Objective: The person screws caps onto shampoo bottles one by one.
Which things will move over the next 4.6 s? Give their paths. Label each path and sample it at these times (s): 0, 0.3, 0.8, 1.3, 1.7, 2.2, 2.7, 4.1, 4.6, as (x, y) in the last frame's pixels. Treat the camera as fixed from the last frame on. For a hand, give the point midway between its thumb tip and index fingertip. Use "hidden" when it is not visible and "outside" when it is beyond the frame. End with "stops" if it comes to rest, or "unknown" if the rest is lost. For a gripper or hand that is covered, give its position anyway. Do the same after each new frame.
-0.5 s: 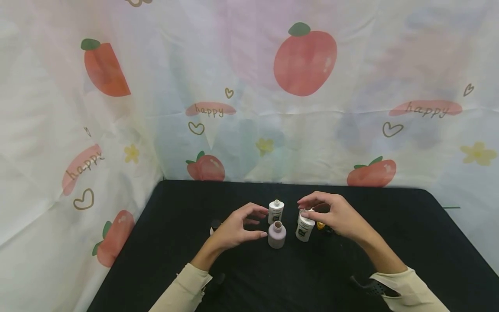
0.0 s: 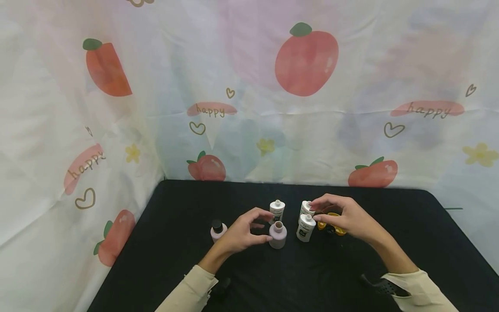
pale pink shampoo bottle: (278, 236) (278, 236) (278, 236) (278, 236) (279, 237) (278, 237) (276, 237) (266, 225) (263, 220)
black bottle cap: hidden (330, 231) (330, 231) (330, 231) (330, 230) (330, 230) (329, 230) (329, 206) (323, 199)
left hand: (281, 226) (284, 229) (287, 231) (287, 233) (289, 235) (289, 236) (287, 236) (276, 225) (272, 219)
right hand: (321, 211) (328, 213) (333, 221) (337, 225) (338, 228) (337, 229) (336, 229) (336, 207) (331, 200)

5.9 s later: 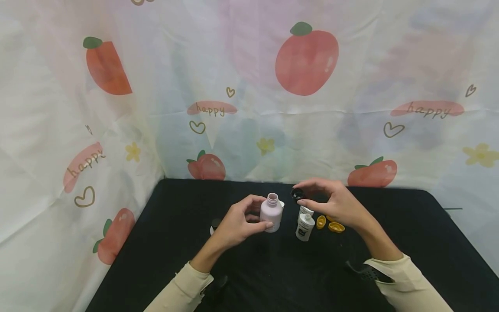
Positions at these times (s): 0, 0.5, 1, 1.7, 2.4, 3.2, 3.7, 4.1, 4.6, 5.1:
black bottle cap: (298, 193) (288, 192) (283, 192) (280, 190) (275, 195) (272, 198) stops
right hand: (306, 196) (297, 195) (293, 195) (289, 192) (284, 196) (281, 198) (282, 197) (279, 198) (276, 198) (278, 195)

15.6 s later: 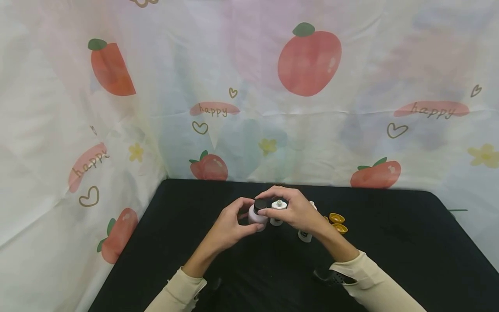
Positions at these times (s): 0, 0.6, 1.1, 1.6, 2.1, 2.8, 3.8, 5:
pale pink shampoo bottle: (258, 218) (252, 221) (248, 222) (242, 223) (242, 227) (241, 231) stops
black bottle cap: (260, 205) (253, 210) (249, 212) (244, 214) (242, 217) (241, 222) stops
left hand: (269, 214) (263, 217) (258, 218) (254, 221) (253, 223) (250, 229) (260, 221) (283, 203)
right hand: (267, 206) (260, 211) (257, 212) (251, 214) (250, 217) (249, 222) (261, 219) (318, 203)

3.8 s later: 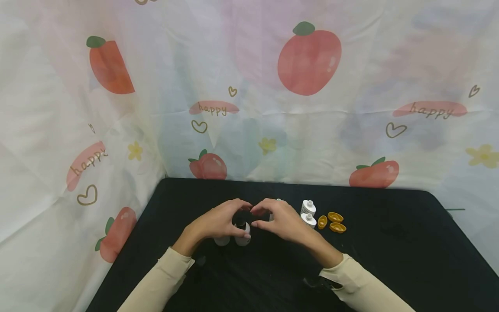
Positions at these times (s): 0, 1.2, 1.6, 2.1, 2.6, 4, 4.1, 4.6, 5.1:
gold oval bottle cap: (338, 227) (338, 227) (338, 227) (338, 227) (338, 227) (335, 227) (335, 225) (335, 214) (329, 203)
left hand: (259, 220) (282, 202) (283, 198) (283, 200) (286, 205) (290, 215) (290, 215) (292, 208) (289, 198)
right hand: (261, 218) (317, 202) (329, 206) (337, 214) (342, 222) (342, 228) (342, 227) (342, 214) (336, 204)

